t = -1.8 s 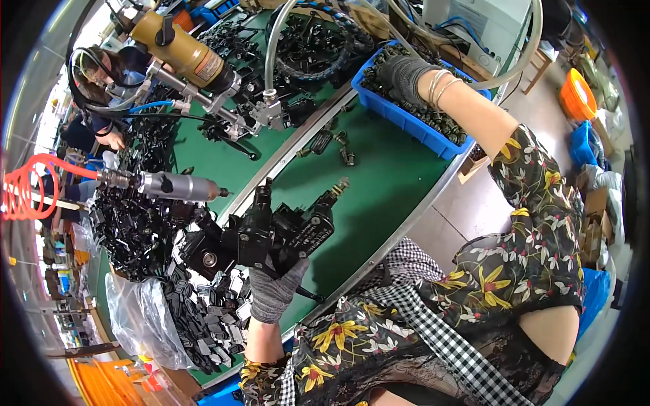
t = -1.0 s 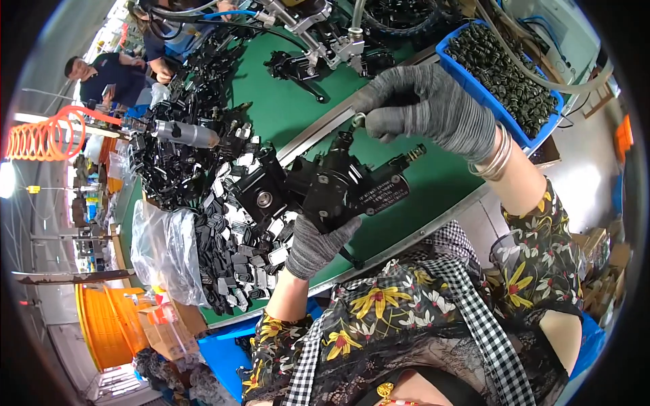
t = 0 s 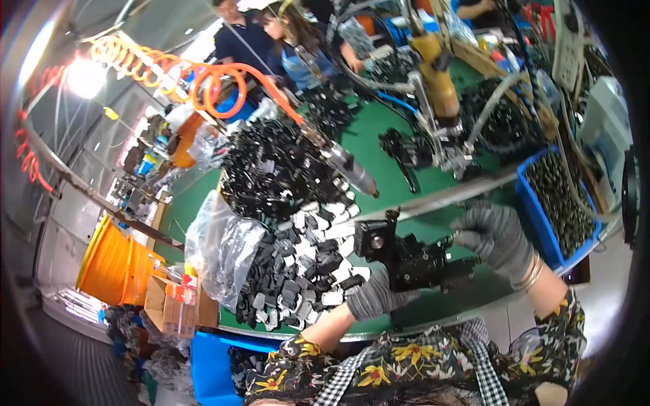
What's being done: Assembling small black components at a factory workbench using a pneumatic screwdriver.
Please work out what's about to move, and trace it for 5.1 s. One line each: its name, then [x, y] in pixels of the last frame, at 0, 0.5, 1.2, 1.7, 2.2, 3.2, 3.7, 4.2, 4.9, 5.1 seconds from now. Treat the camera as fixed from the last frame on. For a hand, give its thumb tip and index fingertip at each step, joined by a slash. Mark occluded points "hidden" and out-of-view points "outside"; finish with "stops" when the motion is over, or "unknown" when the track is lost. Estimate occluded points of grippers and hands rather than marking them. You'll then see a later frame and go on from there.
bunch of black brake lever assemblies: [411, 259] [413, 250] [415, 256] [404, 249] [401, 249] [409, 254] stops
left hand: [418, 293]/[421, 262] [419, 283]/[419, 260] [418, 286]/[419, 267] [418, 278]/[418, 257] [412, 282]/[415, 263] [419, 287]/[420, 263] [417, 286]/[419, 262] [416, 285]/[415, 270] [418, 286]/[418, 260] [424, 283]/[426, 255]
right hand: [456, 245]/[461, 228] [456, 229]/[458, 227] [461, 228]/[465, 231] [454, 231]/[452, 222] [453, 232]/[453, 224] [456, 240]/[459, 225] [454, 239]/[460, 225] [454, 230]/[462, 227] [457, 242]/[461, 226] [458, 240]/[463, 227]

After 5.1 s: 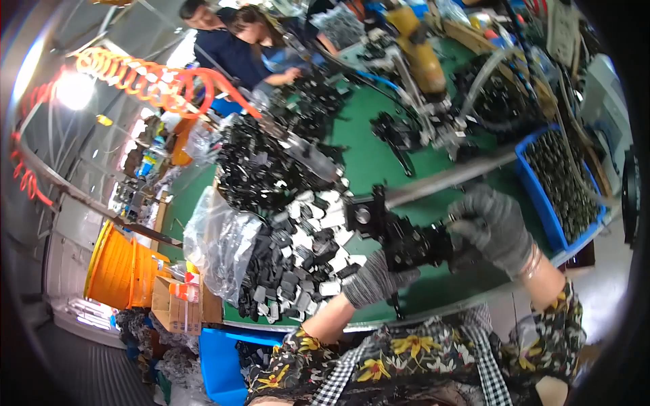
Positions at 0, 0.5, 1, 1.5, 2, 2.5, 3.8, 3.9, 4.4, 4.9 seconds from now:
left hand: [420, 270]/[420, 239] [412, 275]/[409, 238] [414, 267]/[413, 251] [412, 263]/[412, 242] [411, 268]/[410, 253] [418, 267]/[416, 252] [416, 269]/[418, 248] [420, 271]/[424, 250] stops
right hand: [452, 225]/[457, 211] [452, 223]/[450, 204] [447, 224]/[453, 210] [443, 208]/[455, 208] [451, 215]/[464, 225] [452, 224]/[460, 212] [535, 145]/[538, 136] [546, 142]/[547, 131] [542, 132]/[534, 123] [543, 138]/[538, 131]

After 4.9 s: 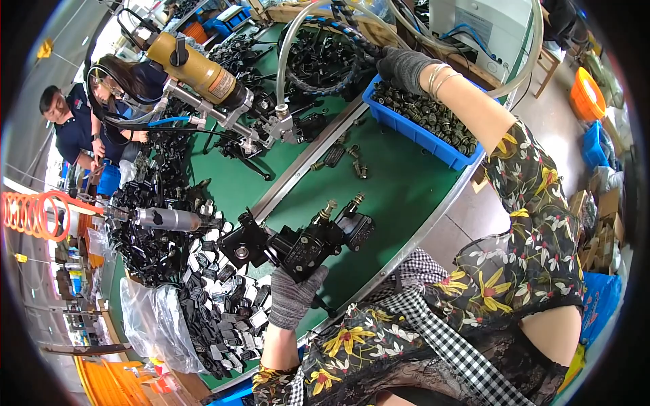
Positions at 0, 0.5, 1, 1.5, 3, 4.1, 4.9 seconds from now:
bunch of black brake lever assemblies: [300, 247] [302, 243] [321, 252] [325, 253] [338, 241] [308, 251] [318, 246]
brass banjo bolt: [327, 210] [333, 198] [373, 219] [379, 225] [389, 222] [358, 215] [369, 213]
brass banjo bolt: hidden hidden [275, 216] [289, 215] [310, 215] hidden [260, 217]
left hand: [326, 266]/[320, 247] [325, 264]/[316, 256] [335, 273]/[324, 267] [335, 275]/[326, 268] [345, 268]/[334, 261] [327, 274]/[309, 251] [334, 273]/[318, 245]
right hand: [394, 76]/[386, 71] [372, 89]/[359, 74] [282, 215]/[273, 196] [297, 214]/[286, 199] [311, 213]/[320, 197] [307, 202]/[299, 183] [261, 212]/[250, 201]

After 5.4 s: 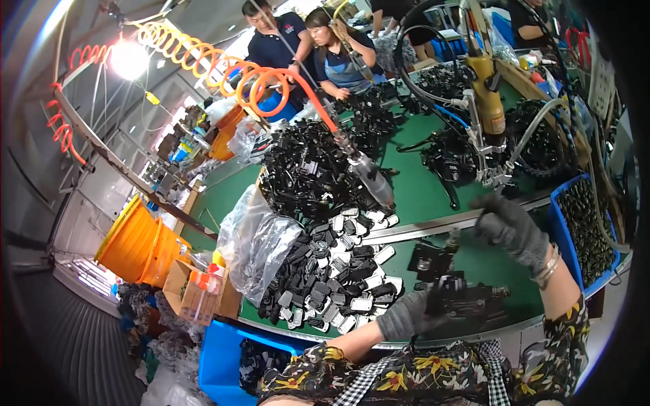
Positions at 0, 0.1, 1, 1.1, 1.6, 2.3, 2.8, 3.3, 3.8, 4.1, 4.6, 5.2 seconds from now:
bunch of black brake lever assemblies: [452, 289] [427, 287] [285, 134] [287, 129] [277, 144] hidden hidden hidden hidden hidden hidden hidden
brass banjo bolt: [499, 292] [483, 283] hidden hidden hidden hidden hidden hidden hidden hidden hidden hidden
brass banjo bolt: [453, 239] [412, 242] hidden hidden hidden hidden hidden hidden hidden hidden hidden hidden
black brake lever assembly: hidden hidden [452, 179] [452, 179] [452, 179] [452, 179] [453, 179] [441, 203] [473, 257] [480, 248] [476, 243] [491, 273]
black brake lever assembly: hidden hidden hidden hidden hidden hidden hidden [422, 185] [436, 215] [436, 215] [432, 215] [472, 251]
left hand: [444, 318]/[446, 295] [425, 313]/[427, 292] [300, 139]/[298, 145] [302, 138]/[299, 145] [295, 162]/[286, 154] [296, 156]/[289, 155] [457, 173]/[448, 152] [453, 209]/[442, 206] [453, 276]/[442, 249] [410, 270]/[407, 261] [435, 248]/[427, 241] [446, 278]/[444, 267]
right hand: [477, 232]/[471, 221] [499, 222]/[495, 213] [502, 310]/[504, 308] [502, 311]/[503, 308] [501, 311]/[502, 308] [498, 307]/[500, 302] [494, 301]/[497, 297] [492, 271]/[494, 262] [500, 250]/[500, 236] [483, 271]/[480, 281] [494, 251]/[503, 225] [491, 284]/[502, 259]

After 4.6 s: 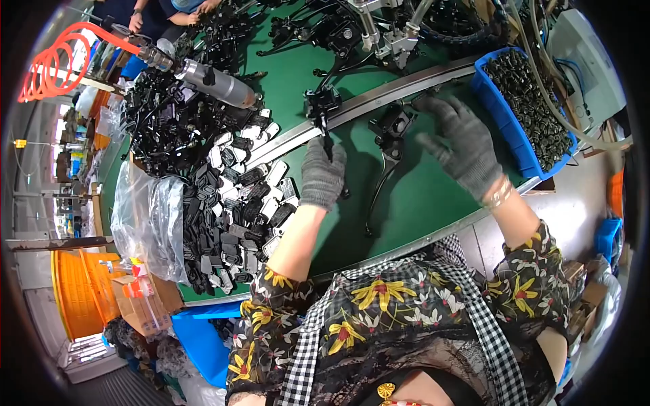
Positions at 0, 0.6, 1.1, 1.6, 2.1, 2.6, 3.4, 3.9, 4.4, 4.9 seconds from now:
black brake lever assembly: [392, 130] [424, 165] [428, 177] [427, 172] [424, 181] stops
black brake lever assembly: [322, 109] [389, 143] [400, 153] stops
black brake lever assembly: [345, 41] [345, 41] [348, 55] [363, 120] [368, 122] [364, 120] [372, 131] stops
black brake lever assembly: hidden hidden hidden [387, 56] [387, 56] [387, 56] [393, 58] [360, 75] [323, 104] [366, 52]
left hand: [339, 145]/[327, 139] [365, 179]/[358, 165] [323, 82]/[319, 79] [323, 166]/[320, 160] [330, 176]/[329, 157] [340, 170]/[336, 150] [348, 164]/[344, 146] [321, 154]/[312, 140] [330, 108]/[314, 85] [363, 56]/[357, 47]
right hand: [419, 136]/[425, 102] [426, 177]/[432, 143] [431, 184]/[445, 151] [432, 187]/[439, 154] [433, 108]/[434, 89] [428, 106]/[427, 93] [402, 52]/[407, 47] [407, 56]/[389, 54] [430, 85]/[429, 77] [462, 136]/[459, 128]

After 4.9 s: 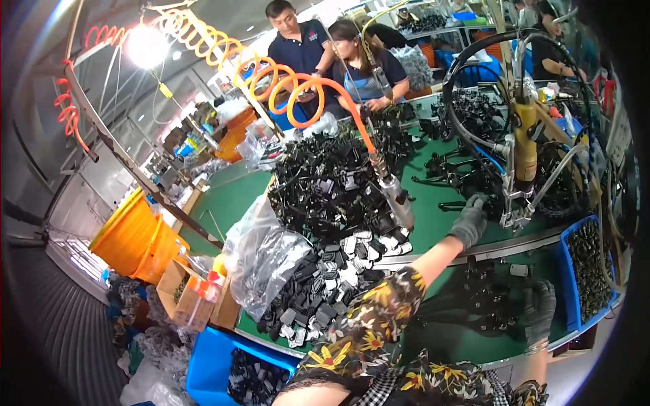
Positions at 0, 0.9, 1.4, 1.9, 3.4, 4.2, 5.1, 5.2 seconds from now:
left hand: [482, 208]/[479, 198] [387, 281]/[378, 266] [394, 280]/[385, 270] stops
right hand: [531, 289]/[531, 282] [534, 276]/[534, 269] [531, 278]/[531, 273] stops

